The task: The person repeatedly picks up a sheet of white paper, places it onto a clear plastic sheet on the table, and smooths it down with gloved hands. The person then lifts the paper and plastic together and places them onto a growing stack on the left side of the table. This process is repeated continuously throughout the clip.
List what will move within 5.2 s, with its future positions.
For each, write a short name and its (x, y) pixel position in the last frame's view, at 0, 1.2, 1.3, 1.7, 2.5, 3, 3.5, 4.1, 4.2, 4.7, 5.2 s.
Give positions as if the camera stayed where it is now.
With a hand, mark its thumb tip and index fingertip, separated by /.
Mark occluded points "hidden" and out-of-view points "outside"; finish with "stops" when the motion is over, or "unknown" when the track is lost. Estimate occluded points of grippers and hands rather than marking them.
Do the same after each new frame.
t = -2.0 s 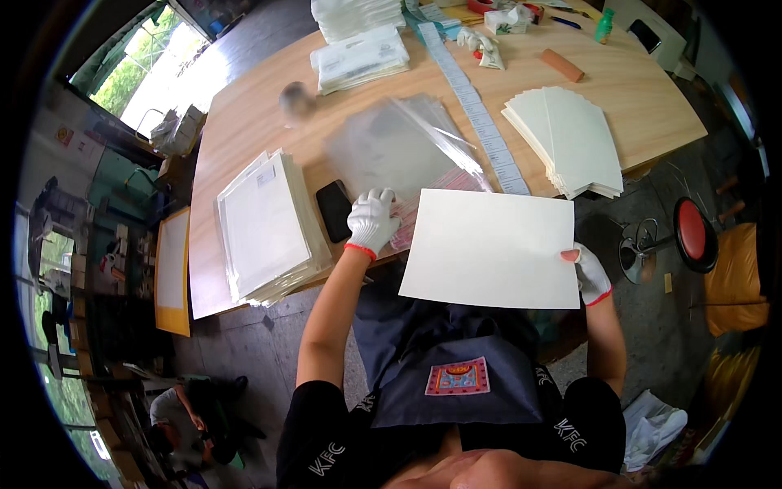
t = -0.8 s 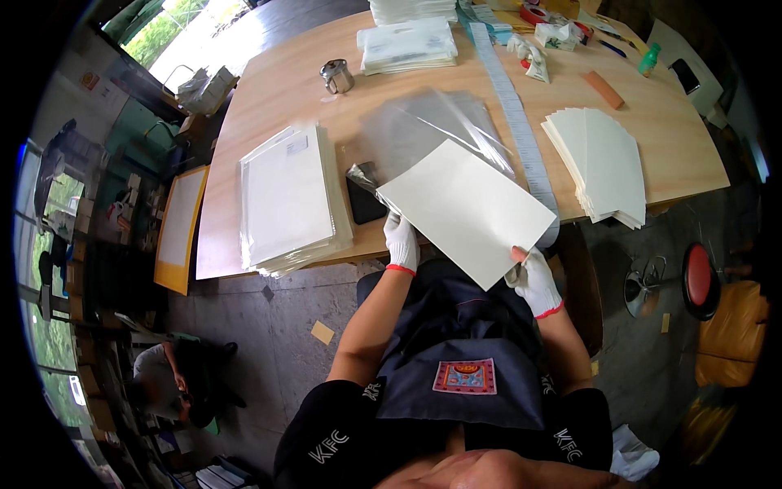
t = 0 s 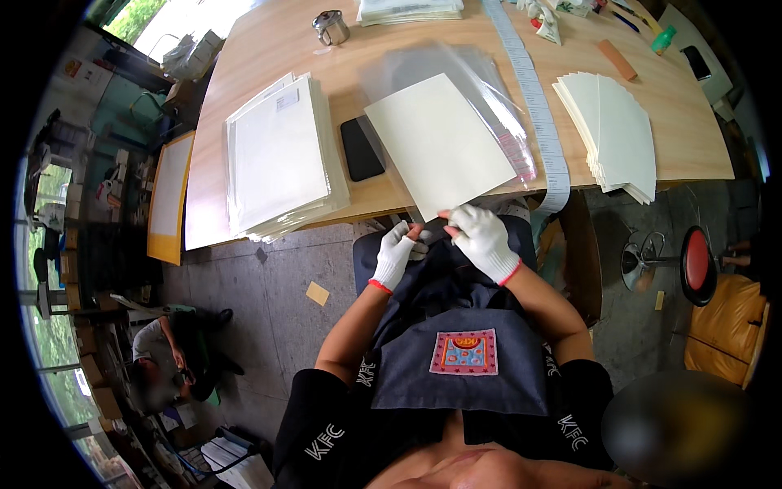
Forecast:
white paper sheet: (439, 144) (435, 153) (437, 154) (435, 151) (435, 154) (436, 154) (436, 154) (432, 164) (438, 195) (439, 208) (357, 169)
clear plastic sleeve: (435, 147) (431, 156) (434, 158) (431, 154) (430, 155) (431, 155) (431, 155) (428, 166) (434, 195) (434, 209) (353, 169)
long strip of labels: (535, 95) (535, 95) (535, 95) (535, 95) (535, 95) (547, 115) (550, 139) (537, 119) stops
small printed label: hidden hidden hidden hidden hidden (539, 222) (546, 240) (492, 210) (463, 171) (454, 150) (393, 127)
left hand: (417, 227)/(422, 233) (391, 236)/(400, 245) (385, 238)/(386, 239) (402, 235)/(398, 233) (388, 220)/(395, 216) (468, 227)/(474, 226) (530, 232)/(531, 233) (389, 234)/(388, 240) (396, 263)/(400, 267) (402, 274)/(407, 274) (317, 251)/(317, 236)
right hand: (451, 229)/(444, 215) (601, 245)/(596, 248) (583, 293)/(584, 293) (499, 221)/(502, 208) (435, 235)/(434, 216) (545, 223)/(551, 221) (554, 262)/(564, 256) (513, 211)/(510, 208) (482, 168)/(479, 167) (485, 145)/(492, 138) (427, 215)/(436, 226)

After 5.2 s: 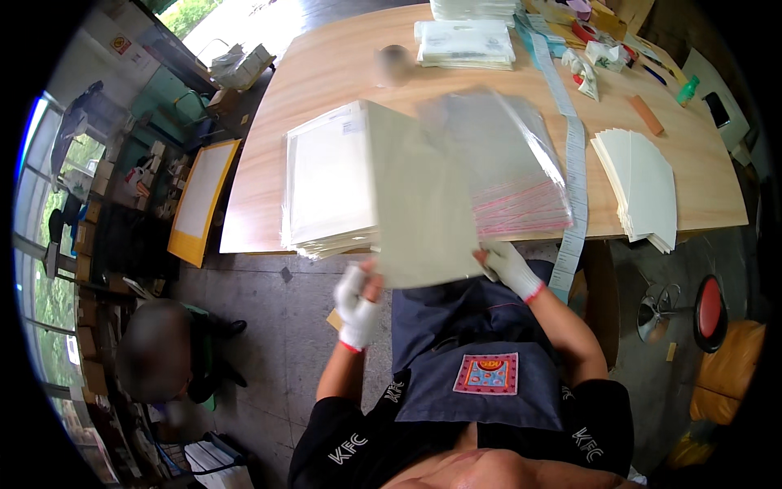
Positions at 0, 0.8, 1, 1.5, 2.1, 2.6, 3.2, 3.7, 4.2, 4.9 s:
white paper sheet: (418, 202) (337, 176) stops
clear plastic sleeve: (415, 202) (335, 176) stops
white paper sheet: (651, 187) (651, 187) (647, 190) (642, 189) (651, 202) (609, 215) (545, 275) (539, 227) (528, 232) (495, 189)
clear plastic sleeve: (489, 153) (489, 153) (489, 153) (489, 153) (489, 153) (480, 146) (485, 151) (484, 148) (486, 163) (492, 185)
small printed label: (448, 168) (351, 126) stops
left hand: (373, 273)/(375, 259) (350, 296)/(341, 284) (371, 289)/(364, 275) (393, 286)/(388, 270) (447, 261)/(450, 243) (472, 218)/(476, 201) (465, 214)/(472, 199) (456, 195)/(466, 188) (477, 212)/(468, 202) (475, 272)/(478, 270)
right hand: (474, 253)/(481, 264) (640, 231)/(636, 230) (659, 243)/(651, 240) (658, 236)/(653, 232) (659, 244)/(658, 242) (648, 267)/(643, 257) (611, 287)/(595, 278) (584, 276)/(580, 265) (575, 279)/(567, 269) (515, 274)/(505, 265)

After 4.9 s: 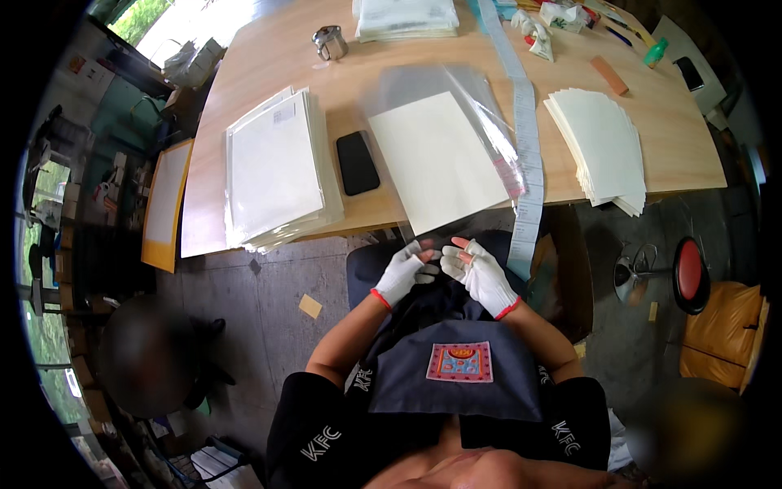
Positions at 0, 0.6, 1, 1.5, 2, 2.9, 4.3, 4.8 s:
white paper sheet: (439, 160) (437, 164) (436, 167) (436, 171) (427, 176) (430, 173) (437, 219) (429, 212)
clear plastic sleeve: (436, 156) (433, 166) (433, 171) (432, 173) (424, 177) (426, 174) (433, 220) (426, 212)
long strip of labels: (528, 133) (528, 133) (528, 133) (528, 133) (528, 133) (537, 144) (527, 104) (527, 104)
small printed label: hidden hidden hidden hidden hidden (526, 258) (451, 162) (451, 160)
left hand: (425, 249)/(430, 246) (405, 246)/(412, 252) (392, 247)/(399, 254) (402, 249)/(400, 246) (384, 238)/(380, 235) (476, 248)/(481, 248) (400, 287)/(402, 293) (391, 269)/(390, 249)
right hand: (467, 247)/(456, 239) (415, 253)/(422, 246) (580, 233)/(578, 236) (502, 247)/(503, 228) (489, 212)/(499, 216) (534, 261)/(544, 240) (457, 156)/(462, 152) (478, 256)/(492, 256)

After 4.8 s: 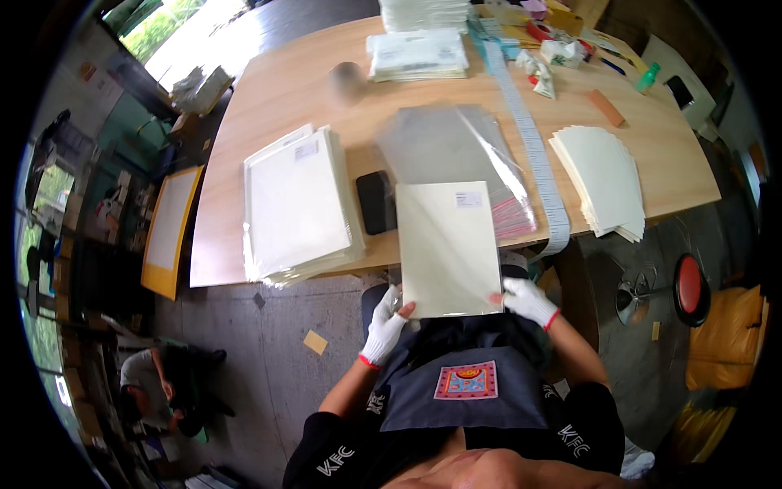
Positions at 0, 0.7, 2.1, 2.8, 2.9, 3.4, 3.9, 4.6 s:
white paper sheet: (448, 249) (301, 198) stops
clear plastic sleeve: (445, 249) (299, 199) stops
white paper sheet: (607, 178) (607, 178) (600, 201) (511, 235) (506, 229) (496, 231) (470, 233) (458, 200)
clear plastic sleeve: (447, 156) (447, 156) (447, 156) (454, 162) (451, 160) (451, 166) (458, 208) (455, 205)
small printed label: (468, 199) (314, 144) stops
left hand: (412, 303)/(410, 285) (253, 274)/(234, 261) (438, 223)/(440, 202) (415, 204)/(424, 193) (411, 203)/(419, 193) (438, 213)/(426, 202) (459, 291)/(461, 285) (424, 278)/(428, 283)
right hand: (492, 290)/(505, 290) (366, 222)/(371, 227) (616, 244)/(617, 244) (556, 270)/(546, 258) (547, 268)/(541, 257) (536, 277)/(529, 265) (504, 284)/(500, 278) (442, 285)/(447, 278)

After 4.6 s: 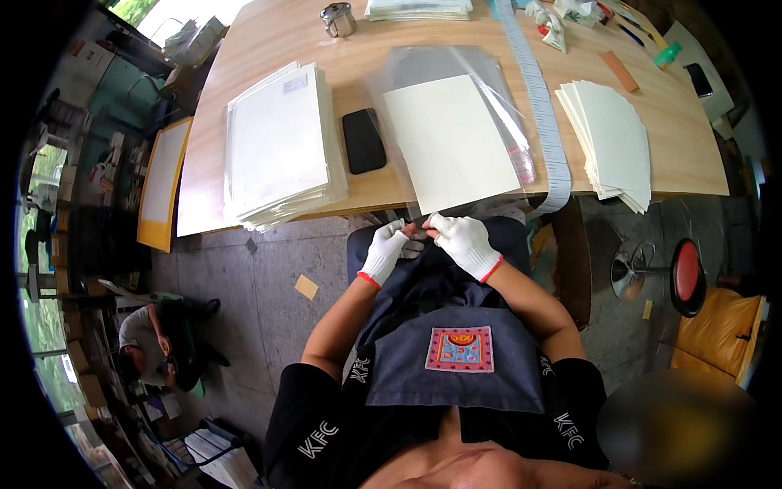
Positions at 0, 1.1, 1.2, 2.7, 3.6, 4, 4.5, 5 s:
white paper sheet: (450, 143) (446, 155) (443, 156) (437, 156) (430, 192) (299, 134) (269, 140) (269, 140)
clear plastic sleeve: (446, 147) (442, 156) (438, 157) (433, 157) (426, 192) (297, 135) (266, 141) (266, 141)
small printed label: hidden hidden hidden (509, 213) (455, 138) (321, 61) (280, 82) (280, 82)
left hand: (410, 224)/(416, 229) (407, 224)/(403, 218) (404, 222)/(399, 216) (433, 215)/(441, 222) (383, 253)/(385, 241) (245, 213)/(241, 200) (271, 155)/(252, 112) (516, 100)/(516, 83)
right hand: (429, 232)/(435, 226) (500, 208)/(509, 204) (498, 203)/(510, 205) (528, 215)/(528, 212) (488, 210)/(507, 216) (366, 167)/(361, 166) (452, 131)/(442, 129) (554, 65)/(559, 67)

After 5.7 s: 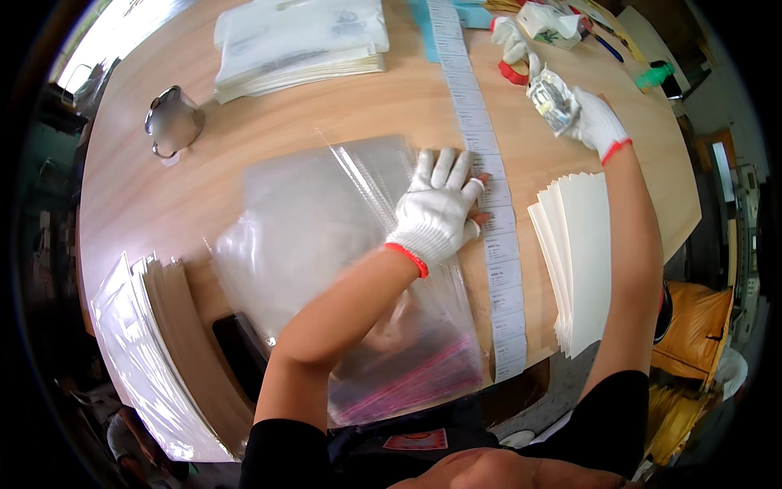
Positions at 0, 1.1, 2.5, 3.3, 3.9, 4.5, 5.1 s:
white paper sheet: (588, 251) (588, 251) (588, 251) (588, 251) (602, 247) (577, 282) (437, 347)
small white printed packet: (552, 101) (334, 92) stops
round red tape measure: (514, 70) (494, 53) (481, 79) stops
crumpled white work gloves: (513, 40) (540, 46) (564, 50) stops
left hand: (478, 217)/(478, 182) (487, 232)/(487, 196) (481, 190)/(479, 161) (369, 450)/(372, 439) (382, 456)/(387, 449) (343, 358)/(344, 338) (308, 350)/(315, 341)
right hand: (566, 88)/(551, 89) (487, 35)/(494, 32) (389, 375)/(380, 369) (563, 334)/(553, 326) (577, 301)/(575, 297) (592, 342)/(594, 340) (514, 383)/(501, 365)

